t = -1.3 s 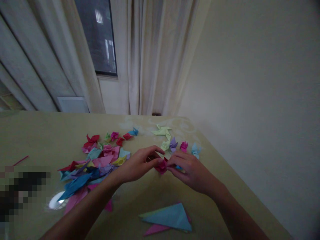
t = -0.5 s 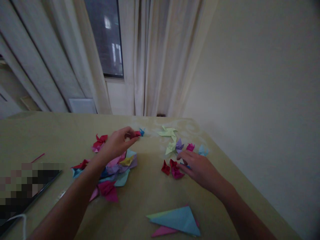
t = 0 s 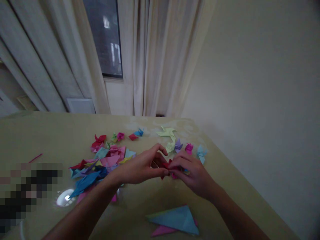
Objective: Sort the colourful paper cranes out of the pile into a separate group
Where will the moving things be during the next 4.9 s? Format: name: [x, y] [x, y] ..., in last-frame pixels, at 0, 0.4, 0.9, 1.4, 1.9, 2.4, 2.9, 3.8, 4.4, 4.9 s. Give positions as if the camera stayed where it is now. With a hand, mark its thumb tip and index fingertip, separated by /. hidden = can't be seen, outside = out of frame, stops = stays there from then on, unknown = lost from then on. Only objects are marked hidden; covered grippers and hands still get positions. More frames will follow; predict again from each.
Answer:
red paper boat: [167, 164] [175, 152] [173, 159] stops
purple paper plane: [131, 158] [132, 159] [138, 152] [184, 163] [176, 219] [180, 222] stops
yellow paper boat: [125, 160] [125, 160] [125, 160] [136, 161] [148, 161] [160, 162] [157, 153] [160, 167] [161, 168] [162, 169]
light blue paper plane: [130, 154] [130, 154] [130, 154] [130, 154] [130, 154] hidden hidden hidden [154, 172] [174, 221]
left hand: [169, 170]/[167, 158] [128, 160]/[133, 155] [142, 143]/[141, 144] [152, 156]/[154, 148] [135, 151]/[137, 152] [166, 170]/[165, 159] [164, 162]/[164, 142] unknown
right hand: [170, 169]/[168, 169] [180, 153]/[177, 154] [180, 155]/[176, 155] [189, 155]/[187, 147] [190, 221]/[184, 207] [166, 160]/[166, 159] [164, 154]/[163, 155] [161, 169]/[164, 165] [166, 166]/[166, 169] [176, 213]/[175, 210]

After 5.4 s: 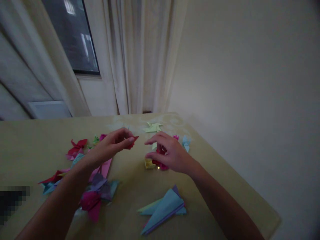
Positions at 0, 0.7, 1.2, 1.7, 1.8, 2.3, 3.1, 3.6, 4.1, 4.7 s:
red paper boat: [131, 141] [145, 143] [133, 153] [140, 153] [140, 153] [143, 152] stops
green paper boat: [96, 141] [96, 141] [98, 139] [113, 136] [119, 136] [142, 151] [136, 161] [140, 159] stops
pink paper plane: [105, 168] [105, 168] [105, 168] [105, 168] [105, 168] [106, 168] [108, 167] [133, 151] [161, 162] [168, 201]
left hand: [134, 139]/[132, 140] [142, 147]/[140, 141] [103, 148]/[104, 142] [113, 145]/[110, 146] [120, 144]/[116, 145] [139, 153]/[138, 152] [108, 160]/[106, 158] [136, 143]/[134, 145] [150, 163]/[147, 170] [158, 216]/[159, 201]
right hand: [146, 158]/[145, 146] [144, 148]/[144, 141] [136, 166]/[135, 162] [139, 170]/[140, 163] [139, 167]/[140, 161] [143, 148]/[143, 149] [141, 163]/[139, 161] [134, 154]/[135, 145] [166, 155]/[158, 156] [167, 200]/[167, 193]

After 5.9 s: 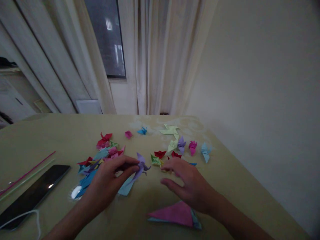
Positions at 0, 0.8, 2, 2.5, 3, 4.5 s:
purple paper crane: [141, 166] [163, 136] [162, 143] stops
light blue paper plane: [126, 186] [128, 184] [144, 152] [170, 171] [172, 213] [174, 200]
magenta paper crane: [115, 192] [115, 192] [115, 192] [115, 192] [122, 205] [191, 152]
pink paper crane: hidden hidden hidden hidden [113, 161] [118, 154]
left hand: [138, 167]/[139, 165] [123, 189]/[127, 180] [142, 157]/[140, 155] [149, 189]/[151, 192] [119, 206]/[127, 200] [117, 154]/[118, 153]
right hand: [163, 181]/[162, 173] [168, 135]/[165, 134] [146, 156]/[149, 159] [170, 166]/[173, 165] [176, 202]/[179, 203] [191, 156]/[191, 156]

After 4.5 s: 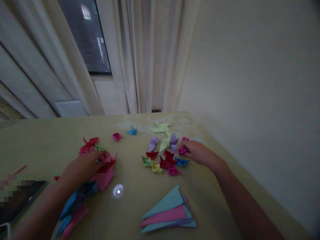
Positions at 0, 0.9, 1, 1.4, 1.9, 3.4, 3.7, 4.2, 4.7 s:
pink paper crane: [105, 159] [148, 166] [153, 154] [141, 145] stops
red paper plane: [107, 167] [107, 167] [108, 166] [109, 165] [110, 154] [183, 203] stops
pink paper plane: [104, 179] [104, 179] [104, 179] [104, 179] [104, 179] [117, 156] [134, 175] [165, 193] [167, 204]
left hand: [104, 159]/[105, 158] [139, 169]/[142, 158] [125, 164]/[129, 149] [102, 164]/[105, 163] [111, 147]/[111, 149] [117, 155]/[113, 157] [141, 166]/[140, 156] [159, 201]/[163, 187] [156, 214]/[161, 205]
right hand: [184, 153]/[183, 152] [152, 164]/[150, 165] [159, 153]/[156, 154] [144, 141]/[143, 141] [139, 139]/[138, 137] [156, 173]/[158, 169] [139, 166]/[141, 155] [171, 184]/[174, 184] [169, 189]/[169, 190]

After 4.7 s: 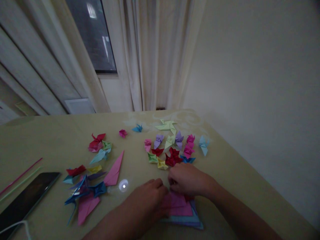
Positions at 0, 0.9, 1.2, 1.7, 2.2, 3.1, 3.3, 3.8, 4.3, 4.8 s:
pink paper plane: [114, 171] [121, 175] [153, 167] [157, 176] [160, 191] [168, 193] stops
light blue paper crane: [100, 156] [100, 156] [100, 156] [100, 156] [101, 150] [157, 165] [175, 155] [201, 151] [198, 149] [196, 147]
pink paper boat: [95, 147] [95, 147] [95, 147] [95, 147] [95, 147] [95, 147] [95, 147] [100, 148] [144, 152] [154, 171]
left hand: [162, 210]/[167, 201] [132, 166]/[128, 166] [152, 163]/[152, 161] [148, 167]/[143, 177] [100, 153]/[100, 146] [154, 163]/[156, 162] [128, 151]/[127, 146] [103, 150]/[101, 153] [142, 159]/[142, 150] [152, 178]/[159, 160]
right hand: [174, 185]/[174, 187] [154, 176]/[152, 166] [152, 172]/[152, 168] [170, 172]/[167, 177] [174, 186]/[173, 191] [160, 164]/[159, 164] [178, 154]/[179, 155] [202, 149]/[199, 150] [175, 151]/[173, 146] [159, 170]/[157, 168]

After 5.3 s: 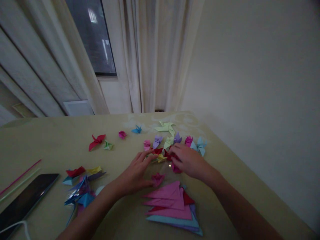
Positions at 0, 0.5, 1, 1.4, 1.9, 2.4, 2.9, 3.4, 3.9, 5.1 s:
magenta paper boat: [175, 169] [175, 169] [181, 177] stops
red paper boat: [173, 151] [172, 151] [173, 160] [174, 168] stops
yellow paper boat: [161, 159] [168, 168] [167, 173] stops
red paper boat: [158, 151] [162, 158] [157, 165] [154, 164] stops
blue paper boat: hidden hidden hidden [184, 162] [181, 160] [174, 158] [170, 161] stops
red paper crane: [97, 141] [97, 141] [97, 141] [97, 141] [97, 141] [100, 140] [103, 141] [103, 141] [110, 143] [159, 148]
pale green paper boat: [109, 145] [109, 145] [109, 145] [109, 145] [109, 145] [109, 145] [111, 147] [140, 163] [133, 177] [133, 177]
dark red paper boat: hidden [167, 157] [163, 165] [161, 165] stops
dark red paper boat: hidden [174, 159] [171, 165] [167, 165] stops
left hand: [155, 183]/[160, 158] [159, 183]/[161, 156] [160, 188]/[163, 154] [156, 174]/[158, 157] [122, 144]/[120, 137] [105, 151]/[102, 145] [114, 151]/[114, 145] [131, 155]/[133, 153] [109, 149]/[112, 147] [104, 171]/[107, 161]
right hand: [172, 159]/[169, 158] [177, 151]/[169, 150] [174, 155]/[164, 152] [186, 155]/[183, 156] [189, 153]/[187, 157] [178, 157]/[174, 158] [174, 159]/[169, 159] [173, 158]/[168, 159] [172, 158]/[166, 158] [165, 148]/[162, 147]

